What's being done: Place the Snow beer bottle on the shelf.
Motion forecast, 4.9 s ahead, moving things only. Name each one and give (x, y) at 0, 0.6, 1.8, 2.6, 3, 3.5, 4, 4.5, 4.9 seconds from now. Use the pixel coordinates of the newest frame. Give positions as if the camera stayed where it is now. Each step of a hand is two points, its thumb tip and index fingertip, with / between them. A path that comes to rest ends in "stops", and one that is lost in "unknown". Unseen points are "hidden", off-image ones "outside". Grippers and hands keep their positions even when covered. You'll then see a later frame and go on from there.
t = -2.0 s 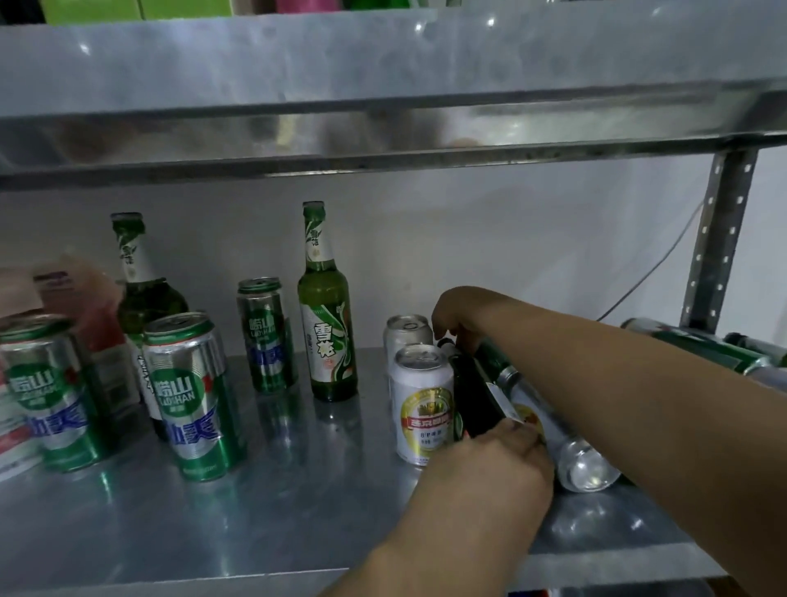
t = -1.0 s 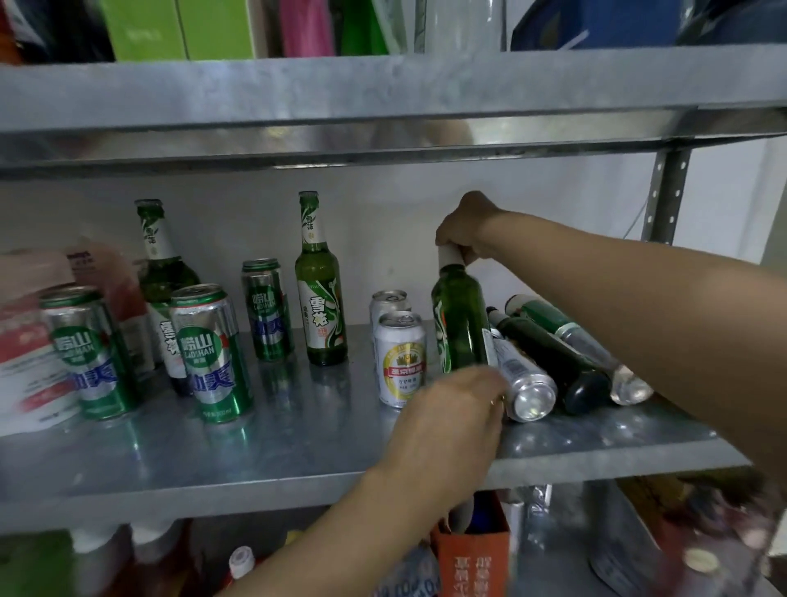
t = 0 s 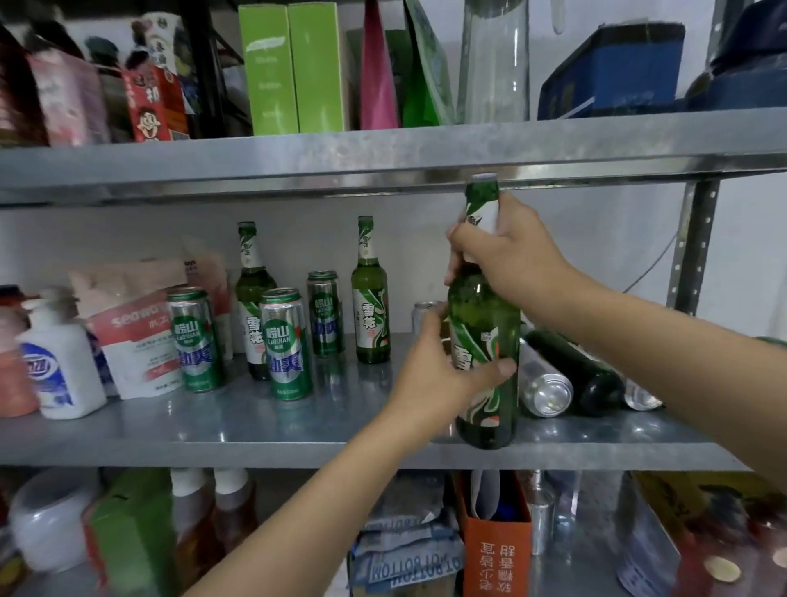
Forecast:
green Snow beer bottle: (483, 332) (350, 337) (395, 307) (405, 300) stops
left hand: (514, 363)/(468, 309) (379, 374)/(344, 337) (412, 350)/(387, 334) (372, 329)/(354, 309) (389, 342)/(357, 320) stops
right hand: (456, 232)/(460, 235) (319, 276)/(337, 265) (429, 325)/(442, 316) (391, 299)/(398, 282) (389, 296)/(395, 280) (391, 293)/(397, 278) stops

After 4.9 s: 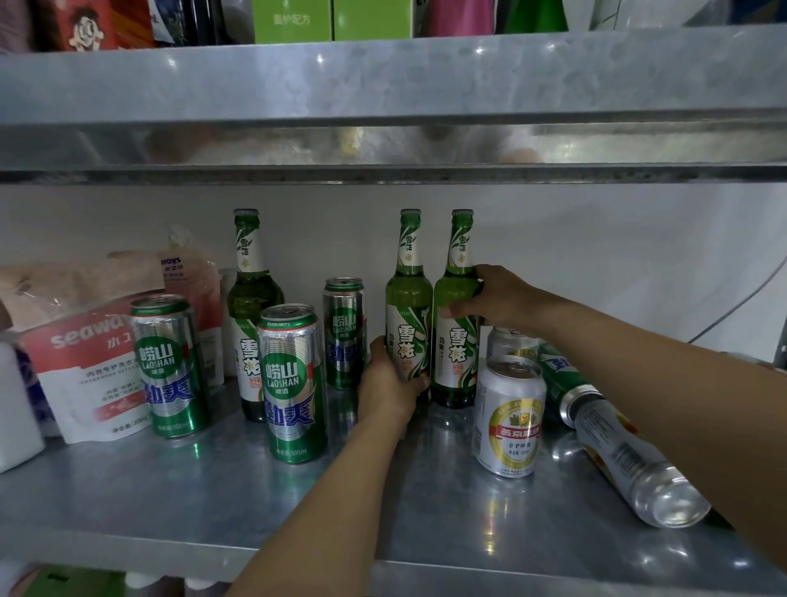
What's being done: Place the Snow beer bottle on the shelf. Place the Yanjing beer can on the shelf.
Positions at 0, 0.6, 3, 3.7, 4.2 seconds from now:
green Laoshan beer can: (563, 380) (563, 380) (577, 386) (589, 351) (594, 348)
left hand: (426, 379)/(394, 344) (439, 367)/(394, 335) (578, 307)/(602, 296) (576, 282)/(589, 280) (563, 314)/(582, 284)
right hand: (439, 315)/(446, 288) (472, 293)/(495, 257) (543, 369)/(550, 367) (544, 343)/(560, 333) (540, 341)/(574, 304)

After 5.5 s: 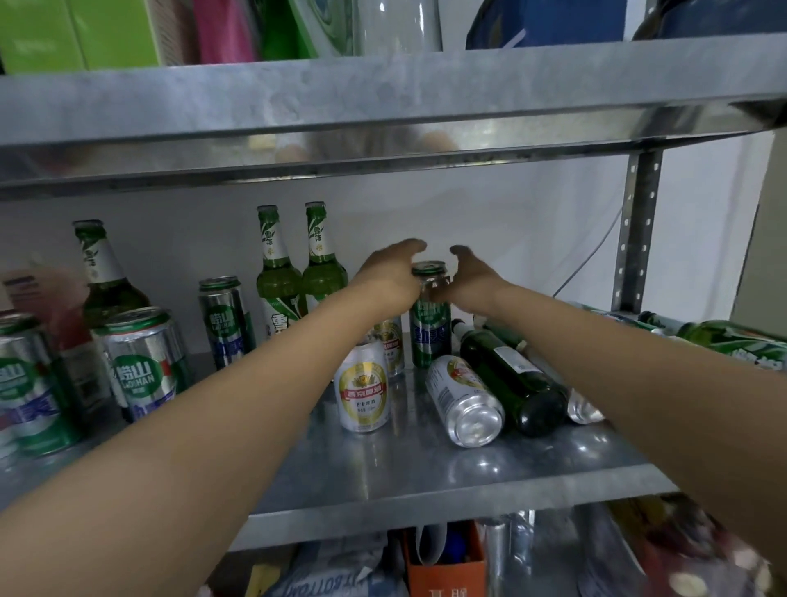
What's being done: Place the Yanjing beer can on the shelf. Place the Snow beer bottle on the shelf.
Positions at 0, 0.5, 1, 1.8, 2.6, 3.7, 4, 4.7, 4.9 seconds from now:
white Yanjing beer can: (462, 400) (464, 404) (437, 405) (417, 355) (439, 358) stops
white Yanjing beer can: (363, 385) (363, 385) (363, 385) (361, 375) (387, 361) stops
green Snow beer bottle: (510, 379) (510, 379) (510, 379) (510, 379) (510, 379) (514, 387) (521, 393) (508, 401) (506, 401)
left hand: (405, 283)/(420, 242) (457, 410)/(457, 399) (444, 435)/(433, 418) (386, 392)/(344, 353) (408, 381)/(375, 345) (533, 397)/(509, 390) (549, 371)/(521, 379) (518, 387)/(492, 381) (515, 387)/(488, 380)
right hand: (421, 298)/(452, 251) (441, 366)/(457, 356) (404, 401)/(430, 396) (401, 377)/(410, 361) (411, 389)/(450, 343) (525, 364)/(531, 366) (487, 350)/(498, 347) (463, 361)/(472, 350) (467, 364)/(476, 356)

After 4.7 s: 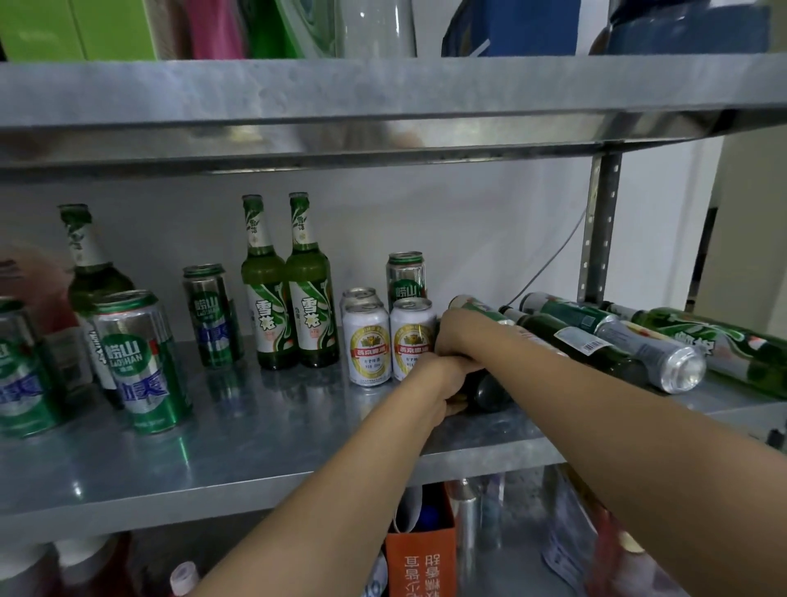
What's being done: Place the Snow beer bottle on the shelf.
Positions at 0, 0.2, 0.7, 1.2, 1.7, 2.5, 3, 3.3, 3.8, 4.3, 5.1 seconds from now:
green Snow beer bottle: (477, 379) (475, 379) (467, 347) (471, 317) (405, 327) (244, 325) (246, 313) (252, 310) stops
left hand: (485, 364)/(463, 361) (483, 364)/(460, 360) (491, 374)/(476, 363) (491, 397)/(461, 332) (428, 407)/(403, 337) (273, 381)/(210, 340) (273, 374)/(236, 353) (276, 376)/(241, 342) (278, 373)/(249, 349) stops
right hand: (437, 343)/(446, 334) (441, 346)/(449, 338) (445, 336)/(464, 316) (447, 336)/(485, 292) (388, 371)/(424, 301) (245, 384)/(263, 359) (252, 374)/(260, 355) (271, 368)/(278, 354) (279, 362)/(283, 357) (280, 362)/(286, 356) (274, 370)/(285, 349)

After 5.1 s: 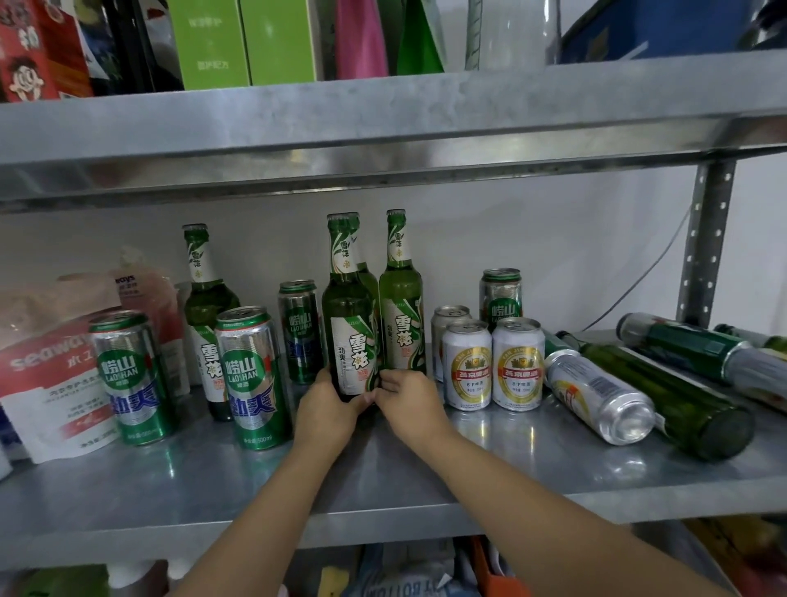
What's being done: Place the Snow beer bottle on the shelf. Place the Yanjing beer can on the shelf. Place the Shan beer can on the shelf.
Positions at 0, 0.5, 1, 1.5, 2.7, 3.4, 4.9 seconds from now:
white Yanjing beer can: (598, 396) (598, 396) (598, 396) (571, 401) (462, 378) (474, 385) (476, 395)
left hand: (373, 393)/(342, 370) (471, 384)/(463, 360) (534, 406)/(531, 386) (518, 429)/(511, 407) (502, 411)/(459, 383) (508, 432)/(457, 378) (476, 272)/(480, 262)
right hand: (374, 391)/(379, 369) (513, 329)/(503, 323) (588, 355)/(617, 353) (552, 401)/(561, 392) (473, 409)/(478, 377) (480, 412)/(483, 404) (483, 302)/(506, 277)

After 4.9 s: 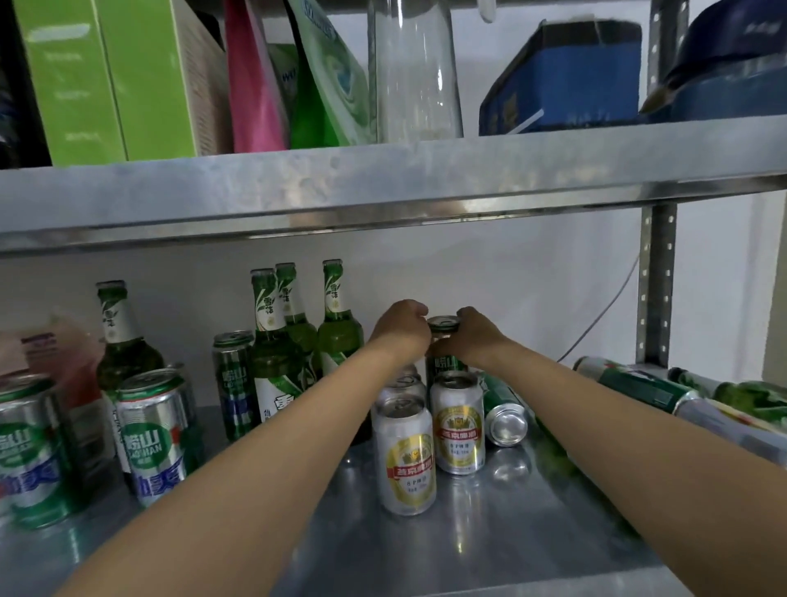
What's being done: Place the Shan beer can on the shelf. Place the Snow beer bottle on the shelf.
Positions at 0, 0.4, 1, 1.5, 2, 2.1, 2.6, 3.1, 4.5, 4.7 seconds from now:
green Laoshan beer can: (445, 351) (452, 322) (512, 305) (148, 457) (9, 478) (34, 476) (46, 481) stops
white Yanjing beer can: (459, 422) (459, 422) (459, 422) (459, 422) (459, 422) (459, 422) (459, 422) (459, 422) (446, 395) (445, 398)
left hand: (416, 322)/(423, 309) (441, 329)/(416, 305) (538, 332)/(487, 296) (195, 509)/(134, 434) (22, 510)/(11, 481) (41, 509)/(33, 480) (66, 519)/(51, 483) (261, 481)/(256, 457) (428, 333)/(436, 315) (432, 342)/(441, 329)
right hand: (425, 353)/(452, 324) (432, 305)/(455, 276) (475, 286)/(488, 239) (4, 442)/(84, 345) outside outside outside/(21, 556) (304, 466)/(292, 475) (436, 394)/(430, 351) (438, 394)/(429, 361)

